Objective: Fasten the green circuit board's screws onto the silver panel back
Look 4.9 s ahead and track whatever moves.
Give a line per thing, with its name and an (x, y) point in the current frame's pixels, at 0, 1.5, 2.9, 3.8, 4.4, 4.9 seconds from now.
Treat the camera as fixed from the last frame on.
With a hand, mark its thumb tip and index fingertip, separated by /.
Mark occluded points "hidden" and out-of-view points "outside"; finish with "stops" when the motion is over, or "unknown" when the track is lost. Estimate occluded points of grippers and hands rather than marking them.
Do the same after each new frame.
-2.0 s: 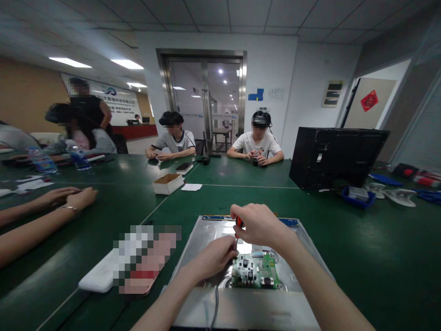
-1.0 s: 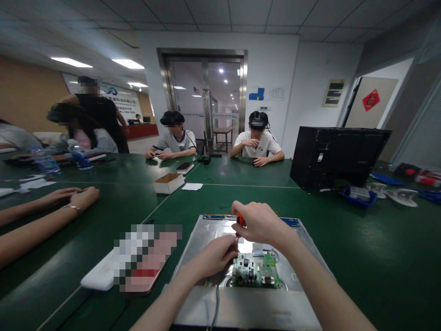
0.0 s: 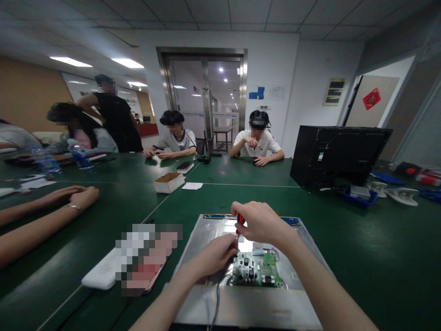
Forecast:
red and black screwdriver: (240, 223) (240, 224) (251, 213) (262, 229) (257, 236) (256, 238)
left hand: (234, 251)/(236, 253) (233, 251)/(236, 253) (226, 240)/(235, 236) (229, 245)/(232, 247) (229, 266)/(234, 269) (230, 275)/(235, 278)
right hand: (240, 225)/(235, 219) (239, 227)/(236, 220) (249, 214)/(250, 207) (258, 234)/(256, 223) (253, 240)/(252, 232) (251, 243)/(250, 234)

